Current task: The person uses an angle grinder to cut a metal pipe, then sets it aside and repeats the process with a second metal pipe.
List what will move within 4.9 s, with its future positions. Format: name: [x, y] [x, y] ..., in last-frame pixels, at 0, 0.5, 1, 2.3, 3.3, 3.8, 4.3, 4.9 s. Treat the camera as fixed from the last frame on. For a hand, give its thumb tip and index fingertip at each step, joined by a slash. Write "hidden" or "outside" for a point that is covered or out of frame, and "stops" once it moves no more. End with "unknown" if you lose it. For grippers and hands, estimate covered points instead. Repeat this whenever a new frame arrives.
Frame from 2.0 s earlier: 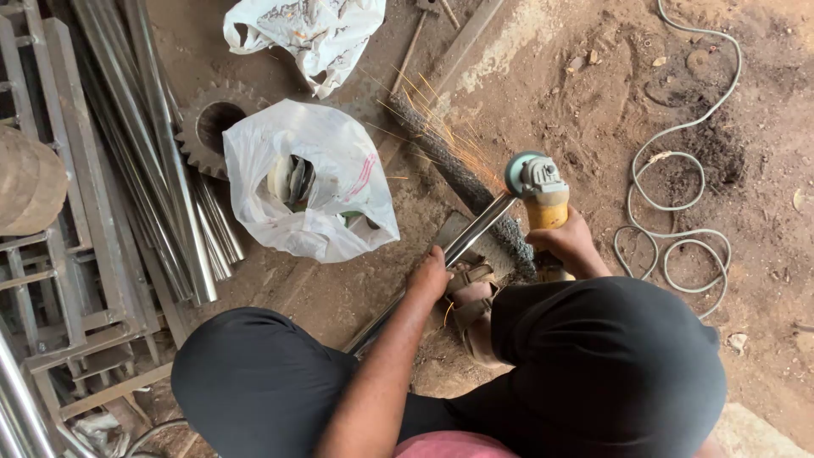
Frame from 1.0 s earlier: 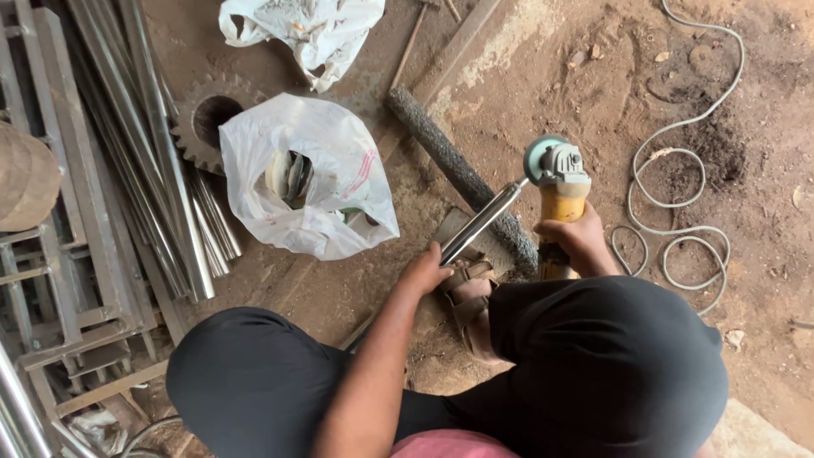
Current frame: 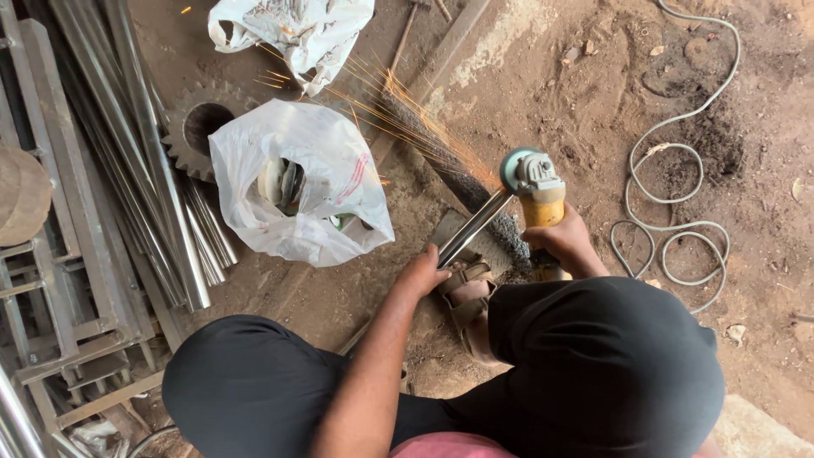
yellow angle grinder: [542, 204] [541, 202] [536, 199] [538, 199] [606, 236] [563, 257] [519, 258] [521, 249]
shiny steel pipe with narrow tip: [443, 258] [443, 259] [443, 259] [442, 258] [434, 240] [418, 261] stops
left hand: [449, 275]/[433, 252] [449, 275]/[432, 252] [449, 274]/[431, 252] [448, 269]/[429, 254] [489, 222]/[490, 175] [419, 280]/[403, 273] stops
right hand: [526, 235]/[542, 210] [525, 232]/[540, 208] [521, 231]/[538, 203] [522, 230]/[541, 204] [575, 255]/[593, 243] [543, 282]/[561, 262] [503, 284]/[518, 258] [504, 274]/[516, 255]

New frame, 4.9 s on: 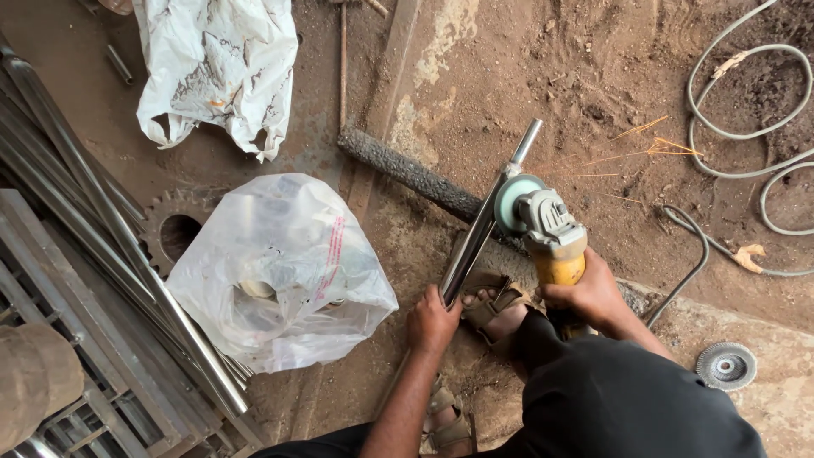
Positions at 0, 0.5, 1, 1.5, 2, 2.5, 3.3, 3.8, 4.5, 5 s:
left hand: [459, 297]/[439, 294] [453, 298]/[438, 296] [453, 300]/[436, 299] [452, 303]/[438, 299] [455, 306]/[439, 302] [457, 307]/[441, 305] [459, 310]/[448, 306] [457, 311]/[454, 306] [456, 316]/[457, 308] [452, 315]/[452, 314]

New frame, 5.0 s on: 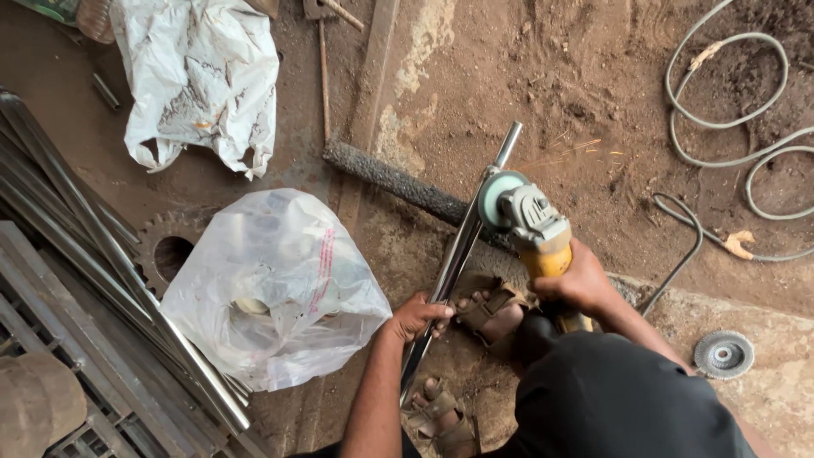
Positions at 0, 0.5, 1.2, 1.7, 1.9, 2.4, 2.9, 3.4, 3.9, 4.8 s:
left hand: [450, 311]/[451, 310] [446, 312]/[457, 312] [458, 305]/[446, 299] [459, 306]/[449, 300] [460, 306]/[451, 300] [459, 308]/[451, 306] [457, 311]/[459, 304] [454, 318]/[453, 311] [449, 314]/[456, 308] [460, 301]/[440, 295]

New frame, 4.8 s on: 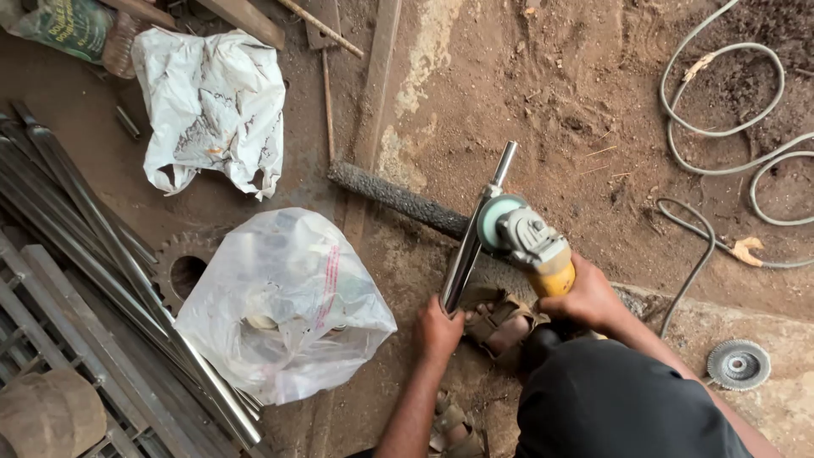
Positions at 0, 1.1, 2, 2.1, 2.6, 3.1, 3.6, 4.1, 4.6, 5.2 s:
left hand: [463, 312]/[444, 305] [456, 310]/[437, 303] [458, 312]/[440, 303] [462, 311]/[441, 306] [462, 312]/[446, 302] [463, 316]/[453, 308] [468, 317]/[458, 313] [456, 326]/[462, 315] [450, 323]/[456, 319] [445, 324]/[458, 320]

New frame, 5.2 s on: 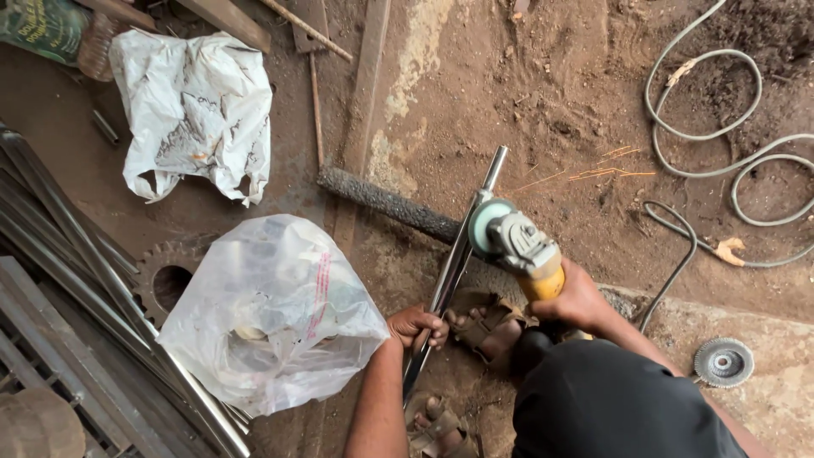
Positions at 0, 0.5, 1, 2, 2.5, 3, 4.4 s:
yellow angle grinder: [538, 266] [532, 275] [534, 268] [528, 269] [527, 269] [529, 260] [628, 234]
left hand: [437, 324]/[450, 319] [441, 320]/[452, 316] [447, 310]/[444, 315] [445, 311]/[445, 316] [449, 310]/[444, 313] [447, 310]/[443, 315] [452, 320]/[431, 323]
right hand: [532, 307]/[537, 267] [529, 315]/[530, 263] [531, 307]/[533, 261] [525, 311]/[530, 265] [524, 312]/[533, 263] [525, 302]/[534, 257] [604, 272]/[612, 238]

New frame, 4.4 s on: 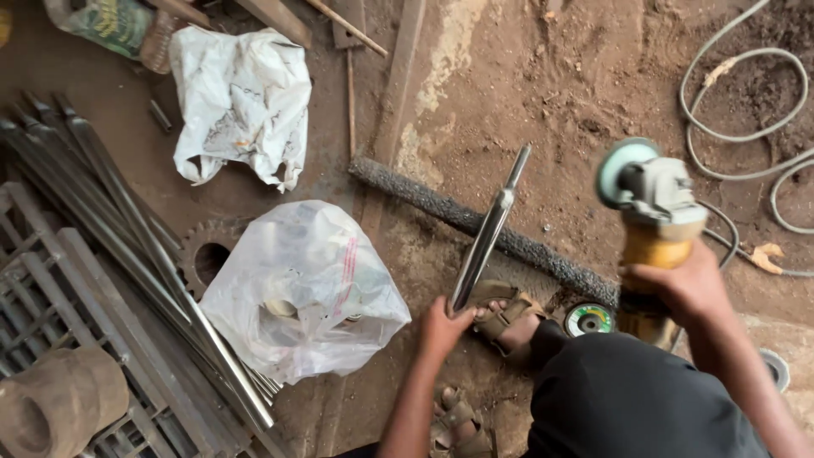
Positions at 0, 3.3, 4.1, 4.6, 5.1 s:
yellow angle grinder: [661, 235] [603, 221] [560, 228] stops
shiny steel pipe with narrow tip: hidden [465, 254] [479, 267] stops
left hand: [473, 313]/[452, 314] [373, 423]/[357, 398] [489, 302]/[468, 291] stops
right hand: [633, 272]/[644, 239] [589, 261]/[610, 226] [555, 269]/[567, 226] [543, 277]/[555, 234] [549, 272]/[562, 228]

